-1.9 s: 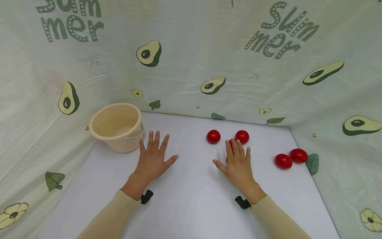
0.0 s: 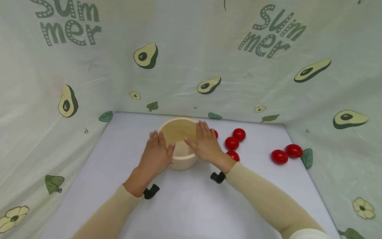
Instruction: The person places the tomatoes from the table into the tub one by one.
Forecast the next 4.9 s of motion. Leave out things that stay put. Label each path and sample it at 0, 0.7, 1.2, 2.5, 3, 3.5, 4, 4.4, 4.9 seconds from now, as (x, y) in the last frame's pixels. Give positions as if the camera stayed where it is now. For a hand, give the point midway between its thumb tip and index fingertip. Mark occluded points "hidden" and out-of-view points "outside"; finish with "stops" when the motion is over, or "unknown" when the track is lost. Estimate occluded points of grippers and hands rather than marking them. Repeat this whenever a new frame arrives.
cream plastic tub: (181, 143) (190, 148) (192, 155) stops
red tomato: (233, 157) (233, 157) (233, 157) (231, 145) (184, 139) (184, 141) (181, 142) (180, 141) (198, 148)
left hand: (166, 139) (175, 129) (174, 140) stops
right hand: (192, 131) (200, 131) (202, 136) (236, 149) (190, 144) (187, 149) (185, 151) (184, 151) (187, 143)

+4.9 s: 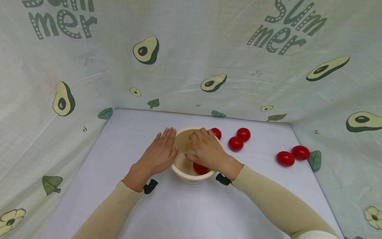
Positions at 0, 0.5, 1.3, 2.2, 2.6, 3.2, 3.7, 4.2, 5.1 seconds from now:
red tomato: (216, 133) (216, 133) (215, 133) (225, 123) (205, 132) (192, 148) (195, 148) (189, 157) (185, 169)
right hand: (190, 145) (227, 125) (220, 135) (230, 124) (210, 132) (196, 149) (198, 148) (200, 148) (236, 126)

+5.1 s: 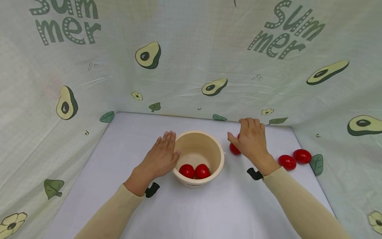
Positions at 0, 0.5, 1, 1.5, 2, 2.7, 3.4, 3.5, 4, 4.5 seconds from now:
red tomato: (235, 148) (236, 146) (236, 146) (235, 144) (233, 131) (191, 152) (189, 155) stops
right hand: (237, 129) (241, 147) (241, 150) (240, 146) (238, 134) (193, 152) (192, 156) (192, 155) (192, 155) (203, 142)

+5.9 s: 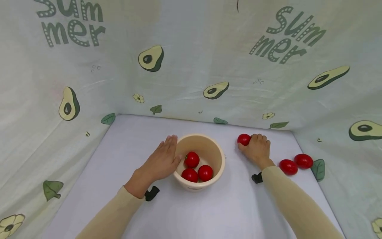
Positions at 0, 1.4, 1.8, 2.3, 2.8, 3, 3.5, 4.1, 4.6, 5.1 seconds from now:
red tomato: (244, 140) (202, 149) (200, 158) stops
red tomato: (288, 167) (288, 167) (288, 167) (288, 167) (288, 167) (288, 167) (288, 167) (288, 166) (278, 161) (264, 152)
right hand: (249, 141) (206, 150) (205, 148) (211, 144) (258, 149) (275, 158) (297, 170) (295, 171) (285, 164) (270, 155)

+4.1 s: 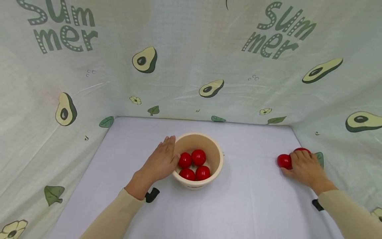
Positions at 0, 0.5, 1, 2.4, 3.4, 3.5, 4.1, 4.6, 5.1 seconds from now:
red tomato: (285, 161) (275, 156) (261, 148) (199, 153) (197, 171) stops
right hand: (293, 165) (283, 159) (267, 150) (202, 154) (210, 145) (219, 140) (284, 143) (307, 158) (308, 159)

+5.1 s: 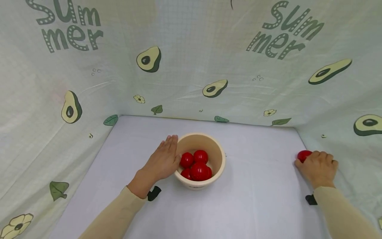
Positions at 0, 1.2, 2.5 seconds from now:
red tomato: (304, 157) (236, 133) (186, 163)
right hand: (314, 163) (243, 135) (207, 146)

